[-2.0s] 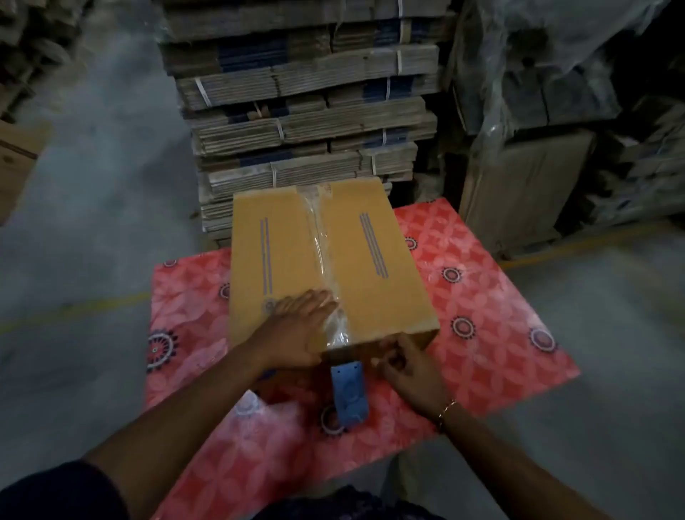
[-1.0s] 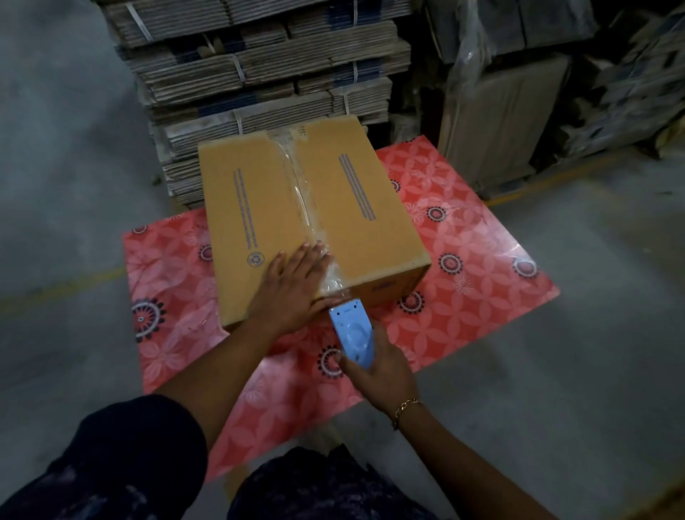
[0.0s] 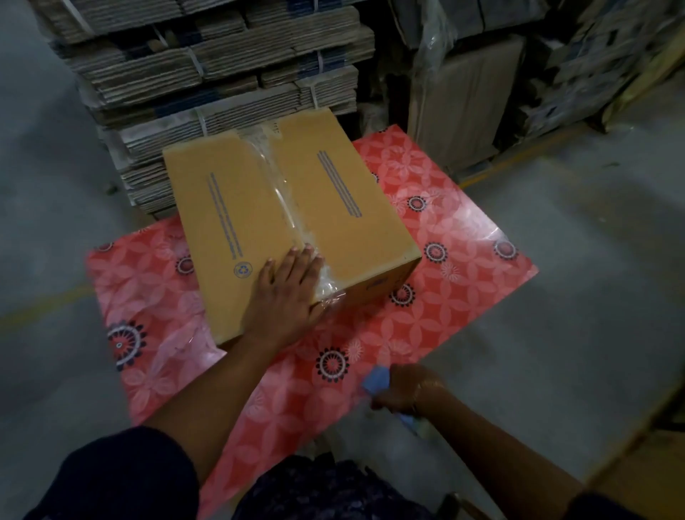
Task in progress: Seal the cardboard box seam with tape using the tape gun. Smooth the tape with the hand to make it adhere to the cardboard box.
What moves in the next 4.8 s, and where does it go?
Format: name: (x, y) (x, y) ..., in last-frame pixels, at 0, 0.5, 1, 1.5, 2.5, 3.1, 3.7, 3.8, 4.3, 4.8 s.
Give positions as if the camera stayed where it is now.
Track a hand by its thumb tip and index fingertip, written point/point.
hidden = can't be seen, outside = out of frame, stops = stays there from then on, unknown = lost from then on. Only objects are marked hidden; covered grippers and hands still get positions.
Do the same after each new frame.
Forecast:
blue tape gun with clear tape roll: (390, 395) (330, 363) (344, 353) stops
left hand: (328, 299)/(314, 258) (324, 302)/(313, 257) (326, 300)/(314, 257) (329, 299)/(314, 258) (327, 307)/(330, 319) (323, 304)/(325, 315) (319, 332)/(318, 349) (334, 324)/(325, 322) (329, 292)/(311, 263) (333, 300)/(310, 264)
right hand: (370, 408)/(384, 397) (350, 375)/(325, 349) (363, 304)/(356, 305) (347, 312)/(345, 311) (340, 307)/(344, 309) (340, 302)/(347, 314) (335, 295)/(322, 256) (335, 294)/(322, 254) (336, 294)/(324, 258) (345, 297)/(324, 256)

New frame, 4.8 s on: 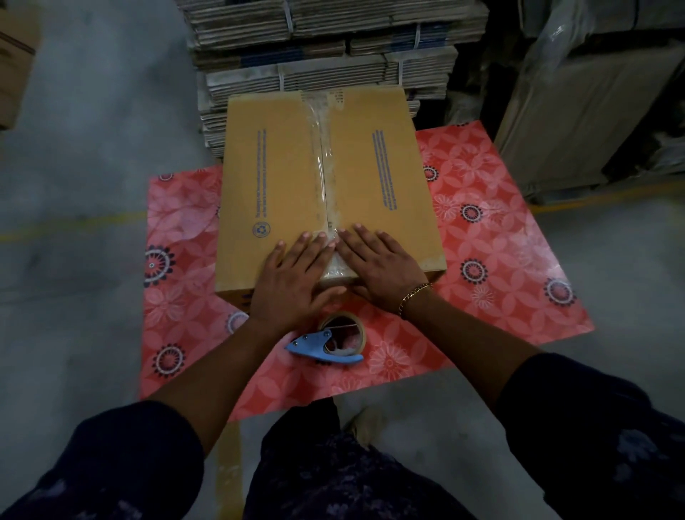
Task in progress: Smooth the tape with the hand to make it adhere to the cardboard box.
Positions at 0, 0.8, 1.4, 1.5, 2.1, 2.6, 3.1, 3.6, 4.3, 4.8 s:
brown cardboard box: (325, 194) (325, 194) (325, 194) (325, 194) (325, 194) (325, 194) (325, 194) (326, 196) (251, 188) (228, 197)
left hand: (337, 285)/(325, 243) (336, 279)/(326, 241) (340, 289)/(326, 242) (337, 279)/(327, 241) (318, 289)/(324, 243) (331, 291)/(325, 244) (320, 293)/(324, 243) (260, 249)/(223, 227) (166, 248)/(151, 251) (149, 250)/(128, 253)
right hand: (352, 286)/(342, 239) (342, 282)/(342, 240) (339, 279)/(341, 240) (340, 278)/(341, 239) (350, 285)/(341, 239) (341, 281)/(341, 240) (356, 287)/(343, 234) (387, 240)/(425, 207) (334, 211)/(350, 208) (311, 212)/(327, 213)

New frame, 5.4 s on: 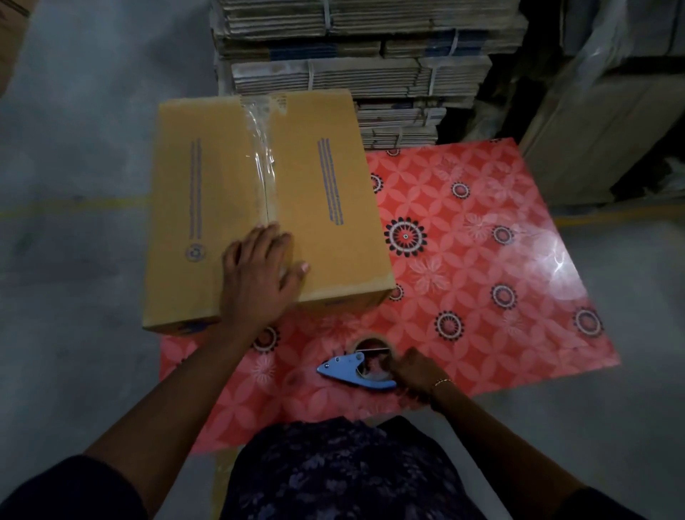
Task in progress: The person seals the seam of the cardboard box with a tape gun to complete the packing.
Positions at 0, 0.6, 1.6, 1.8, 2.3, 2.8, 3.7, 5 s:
blue tape gun with clear tape roll: (362, 366) (395, 318) (487, 192) (491, 190) (469, 174) (408, 178) (365, 231) (348, 235)
left hand: (300, 265)/(285, 239) (358, 251)/(360, 271) (467, 191)/(504, 190) (468, 188)/(504, 185) (459, 173)/(455, 159) (392, 171)/(421, 177) (349, 227)/(353, 232) (354, 307)/(356, 303)
right hand: (379, 356)/(400, 370) (423, 278)/(411, 259) (522, 284)/(495, 298) (507, 276)/(494, 297) (502, 233)/(479, 269) (433, 262)/(432, 277) (381, 314)/(381, 324) (394, 306)/(393, 309)

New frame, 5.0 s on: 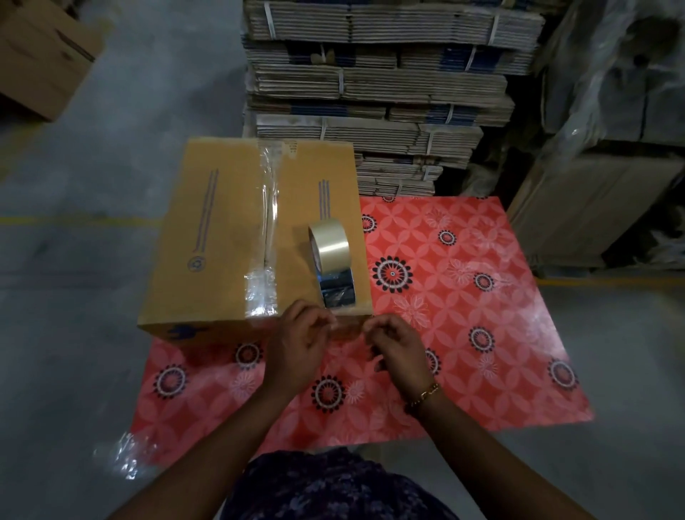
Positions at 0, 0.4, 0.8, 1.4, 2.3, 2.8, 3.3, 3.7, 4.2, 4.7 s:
left hand: (330, 325)/(333, 322) (336, 325)/(337, 325) (337, 327)/(326, 298) (340, 319)/(336, 323) (341, 312)/(334, 319) (338, 307)/(344, 325) (337, 303)/(344, 324) (338, 311)/(346, 324) (334, 318)/(338, 327) (312, 329)/(303, 341)
right hand: (367, 328)/(366, 331) (358, 322)/(357, 314) (357, 320)/(358, 318) (361, 316)/(362, 318) (350, 308)/(351, 316) (351, 304)/(350, 320) (347, 301)/(346, 324) (354, 308)/(353, 327) (354, 315)/(357, 328) (327, 288)/(363, 257)

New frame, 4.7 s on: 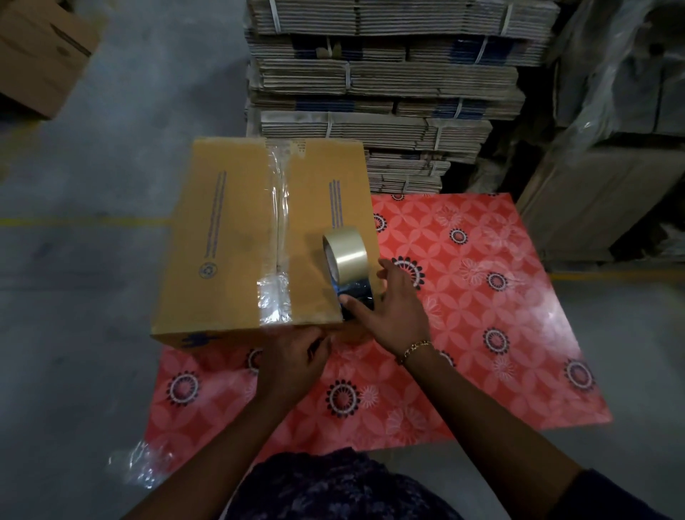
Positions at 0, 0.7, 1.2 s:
blue tape gun with clear tape roll: (349, 268) (458, 255) (512, 274)
left hand: (328, 337)/(319, 349) (387, 279)/(369, 257) (382, 278)/(365, 254)
right hand: (344, 296)/(379, 262) (448, 277)/(452, 270) (500, 282)/(498, 281)

